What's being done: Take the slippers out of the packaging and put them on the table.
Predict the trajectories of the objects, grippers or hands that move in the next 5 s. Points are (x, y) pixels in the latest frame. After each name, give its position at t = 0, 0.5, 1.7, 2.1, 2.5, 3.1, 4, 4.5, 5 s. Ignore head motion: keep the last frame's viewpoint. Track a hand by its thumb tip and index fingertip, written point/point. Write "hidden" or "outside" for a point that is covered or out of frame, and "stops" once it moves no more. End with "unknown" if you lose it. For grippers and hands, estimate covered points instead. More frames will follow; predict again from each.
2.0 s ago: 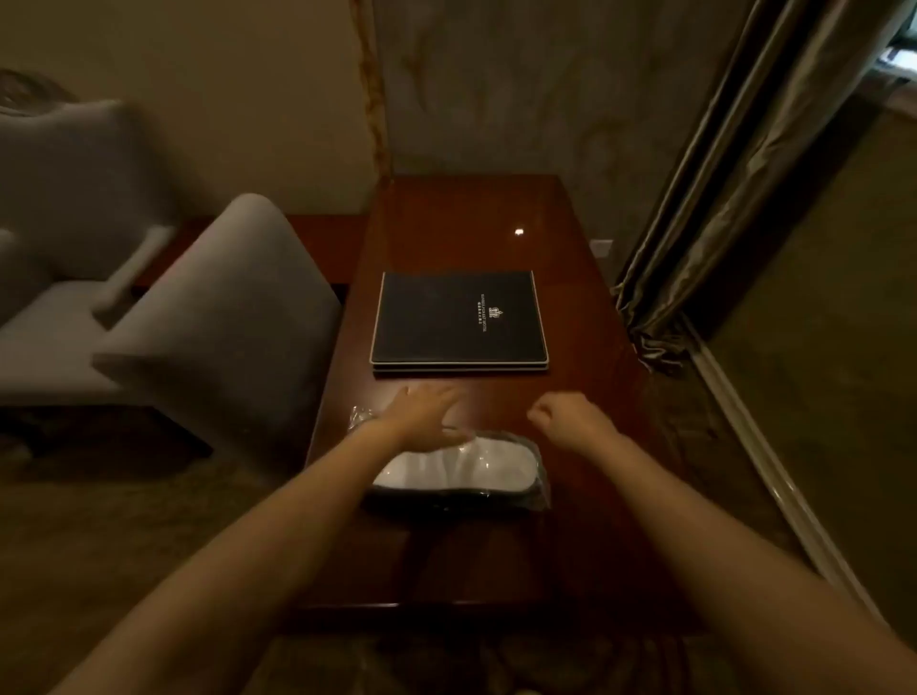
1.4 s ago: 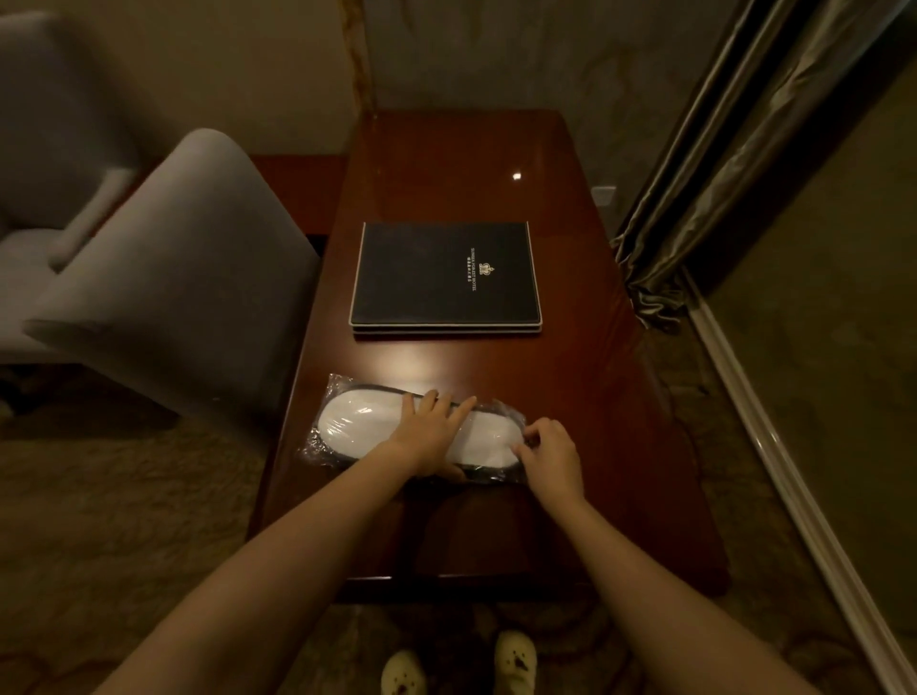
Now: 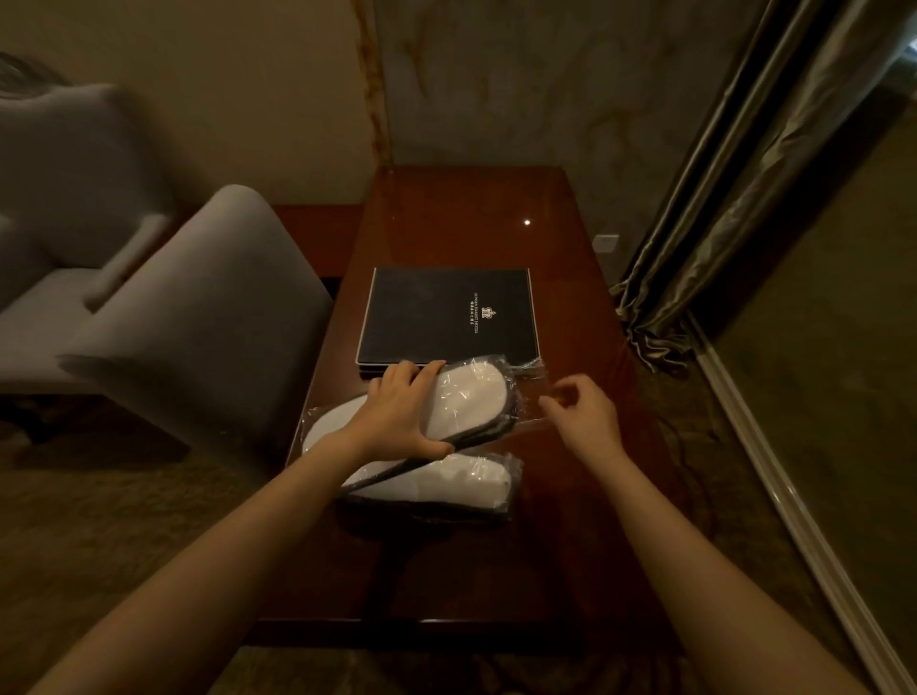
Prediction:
white slipper with dark trim: (415, 416) (438, 414) (523, 361) (567, 330) (586, 335) (551, 370) (543, 383) stops
stacked pair of white slippers: (430, 483) (430, 483) (430, 483) (430, 483) (430, 483) (430, 483) (413, 460) (423, 423) (409, 425)
clear plastic wrapper: (415, 416) (410, 421) (369, 358) (392, 355) (419, 360) (409, 354) stops
clear plastic wrapper: (430, 483) (430, 483) (430, 483) (430, 483) (430, 483) (430, 483) (413, 460) (423, 424) (410, 429)
left hand: (452, 449)/(443, 360) (453, 443)/(442, 349) (422, 331)/(420, 329) (414, 325)/(408, 322) (446, 331)/(444, 331) (476, 408)/(475, 380) (468, 490)/(463, 414) (466, 449)/(452, 366) (454, 438)/(426, 357)
right hand: (545, 396)/(552, 388) (510, 366)/(508, 370) (546, 338)/(541, 331) (592, 335)/(592, 329) (604, 360)/(603, 366) (566, 394)/(574, 401) (506, 440)/(510, 427) (539, 366)/(529, 368) (527, 388)/(520, 381)

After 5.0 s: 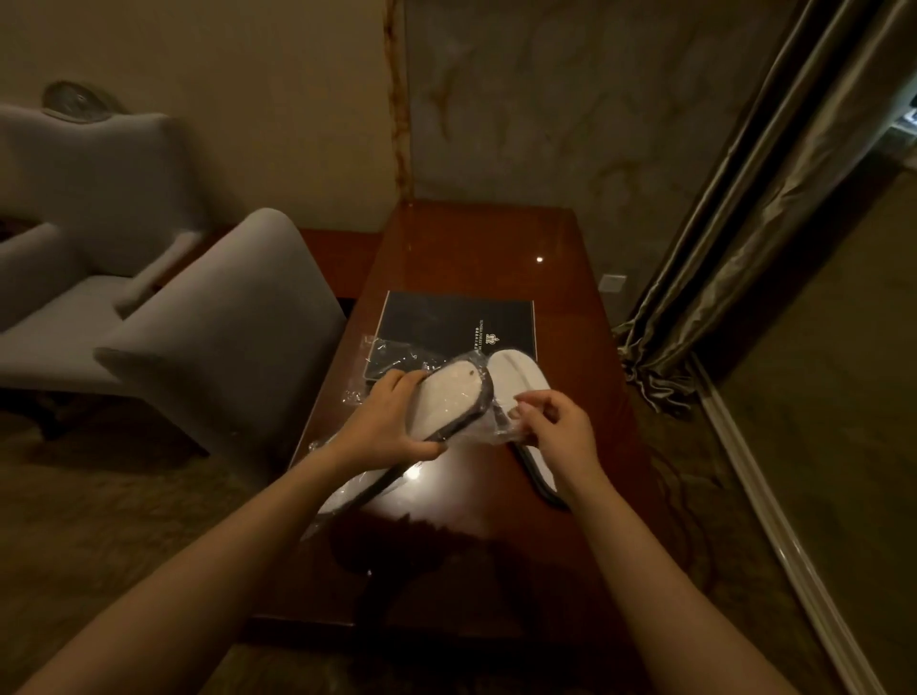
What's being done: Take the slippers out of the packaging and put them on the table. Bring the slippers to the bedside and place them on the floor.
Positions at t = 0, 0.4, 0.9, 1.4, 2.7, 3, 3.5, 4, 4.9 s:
white slipper with dark trim: (527, 401) (527, 401) (527, 401) (527, 401) (527, 401) (527, 401) (606, 384) (619, 375) (174, 415)
stacked pair of white slippers: (408, 434) (398, 440) (391, 433) (438, 415) (560, 413) (580, 391) (602, 387) (604, 391) (312, 347)
clear plastic wrapper: (408, 437) (401, 440) (391, 433) (392, 435) (385, 472) (398, 492) (378, 488) stops
left hand: (449, 448)/(429, 372) (443, 451)/(420, 376) (443, 458)/(428, 375) (432, 467)/(419, 368) (414, 422)/(421, 406) (431, 468)/(437, 425) (524, 420)/(500, 421) (523, 413)/(506, 401) (211, 419)/(191, 403)
right hand: (521, 406)/(515, 400) (506, 398)/(508, 388) (490, 391)/(479, 391) (509, 360)/(503, 356) (591, 384)/(580, 379) (616, 388)/(615, 384) (632, 402)/(631, 400) (634, 405)/(633, 403) (350, 360)/(351, 347)

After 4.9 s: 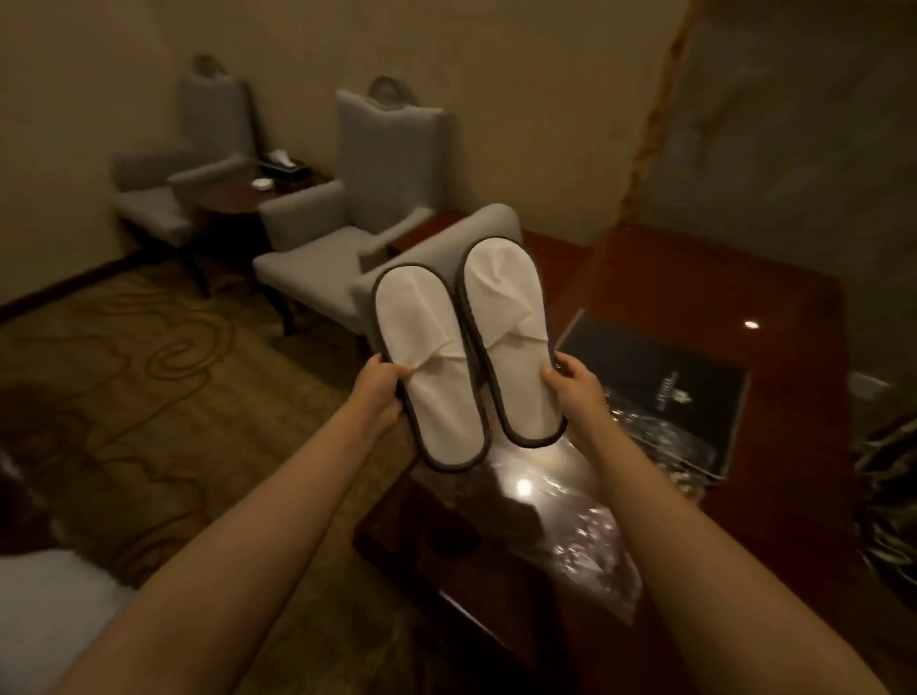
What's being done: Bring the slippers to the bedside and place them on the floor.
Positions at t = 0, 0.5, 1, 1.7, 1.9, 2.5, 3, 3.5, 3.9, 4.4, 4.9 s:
white slipper with dark trim: (431, 365) (33, 360) outside outside outside outside outside outside outside outside (66, 375)
stacked pair of white slippers: (512, 341) (236, 340) (132, 333) (66, 274) (40, 266) outside outside outside outside outside (55, 370)
left hand: (416, 371)/(404, 352) (132, 389)/(124, 373) (52, 387)/(42, 381) (13, 324)/(4, 325) outside outside outside outside outside (1, 324)/outside (93, 403)/(83, 419)
right hand: (542, 366)/(545, 354) (257, 354)/(271, 343) (164, 337)/(174, 331) (98, 281)/(105, 280) (72, 273)/(78, 273) (11, 260)/(21, 262) outside outside outside outside (77, 385)/(69, 393)

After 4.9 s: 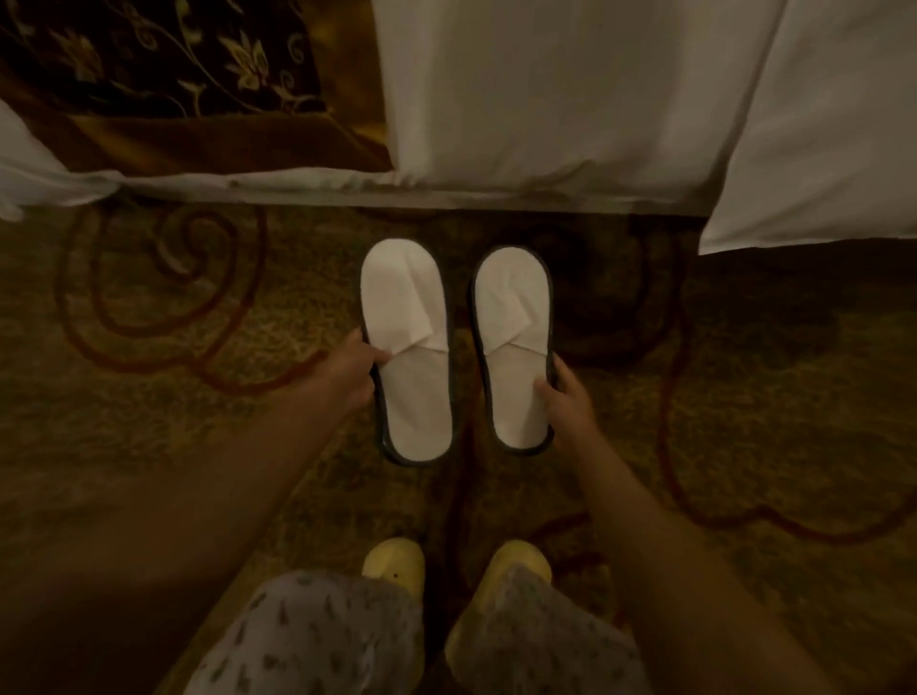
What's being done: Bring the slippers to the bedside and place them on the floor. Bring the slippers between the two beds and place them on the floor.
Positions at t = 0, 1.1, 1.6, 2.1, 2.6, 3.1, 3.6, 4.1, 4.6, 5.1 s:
white slipper with dark trim: (408, 350) (392, 248) hidden hidden hidden hidden hidden hidden outside outside
stacked pair of white slippers: (513, 348) (489, 245) (489, 245) hidden hidden hidden hidden hidden hidden hidden
left hand: (391, 361)/(387, 325) (371, 232)/(420, 179) unknown
right hand: (538, 375)/(551, 355) (437, 214)/(444, 140) unknown

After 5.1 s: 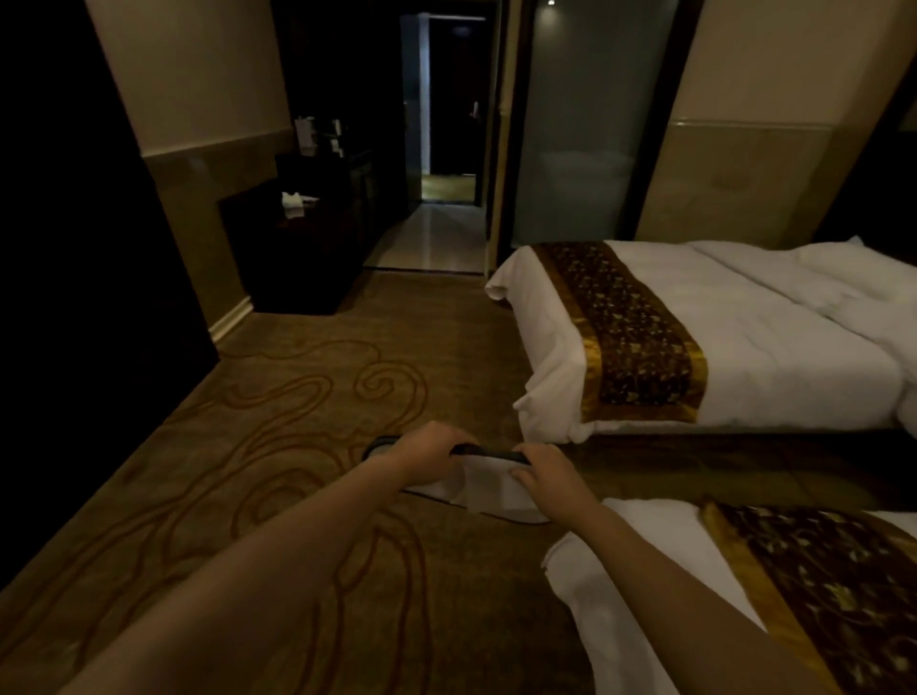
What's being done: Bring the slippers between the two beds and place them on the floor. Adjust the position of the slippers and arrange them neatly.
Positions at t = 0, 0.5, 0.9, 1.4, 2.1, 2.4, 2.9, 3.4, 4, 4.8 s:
white slipper with dark trim: (466, 481) (522, 368) (586, 327) (666, 310) (779, 345) (812, 361) (822, 442) (785, 489) (779, 513) (781, 511)
white slipper with dark trim: hidden hidden hidden hidden hidden hidden hidden (771, 485) (741, 491) (737, 491)
left hand: (465, 454)/(477, 456) (523, 350)/(530, 358) (589, 312)/(595, 319) (675, 300)/(677, 307) (786, 338)/(795, 345) (837, 358)/(836, 365) (815, 432)/(815, 437) (783, 477)/(782, 481) (743, 480)/(743, 482) (742, 479)/(739, 476)
right hand: (510, 464)/(509, 457) (556, 367)/(559, 367) (612, 331)/(614, 330) (695, 316)/(696, 316) (804, 350)/(807, 352) (850, 364)/(849, 366) (826, 434)/(856, 449) (790, 484)/(803, 492) (783, 507)/(795, 507) (755, 474)/(762, 485)

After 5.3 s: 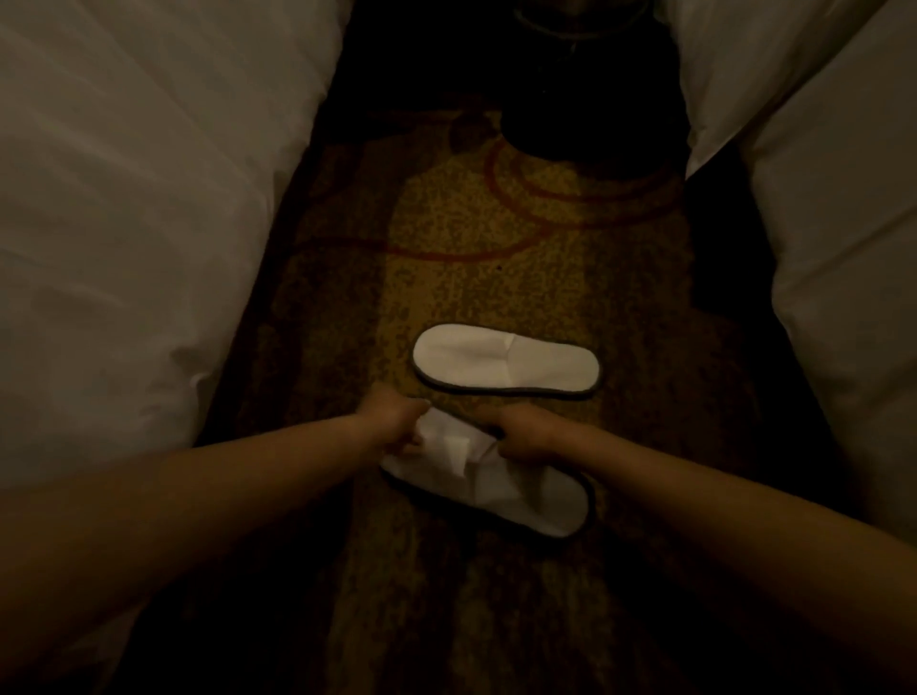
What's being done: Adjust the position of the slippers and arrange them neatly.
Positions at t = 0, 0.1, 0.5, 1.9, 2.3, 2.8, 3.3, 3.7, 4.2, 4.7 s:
left hand: (428, 403)/(405, 394) (436, 415)/(417, 358) (436, 503)/(457, 420) (477, 498)/(483, 418) (469, 521)/(481, 440) (469, 528)/(479, 443) (467, 421)/(448, 369) unknown
right hand: (495, 445)/(482, 429) (509, 444)/(493, 432) (485, 503)/(496, 422) (518, 457)/(530, 390) (510, 511)/(505, 433) (510, 515)/(507, 435) (566, 443)/(595, 389) unknown

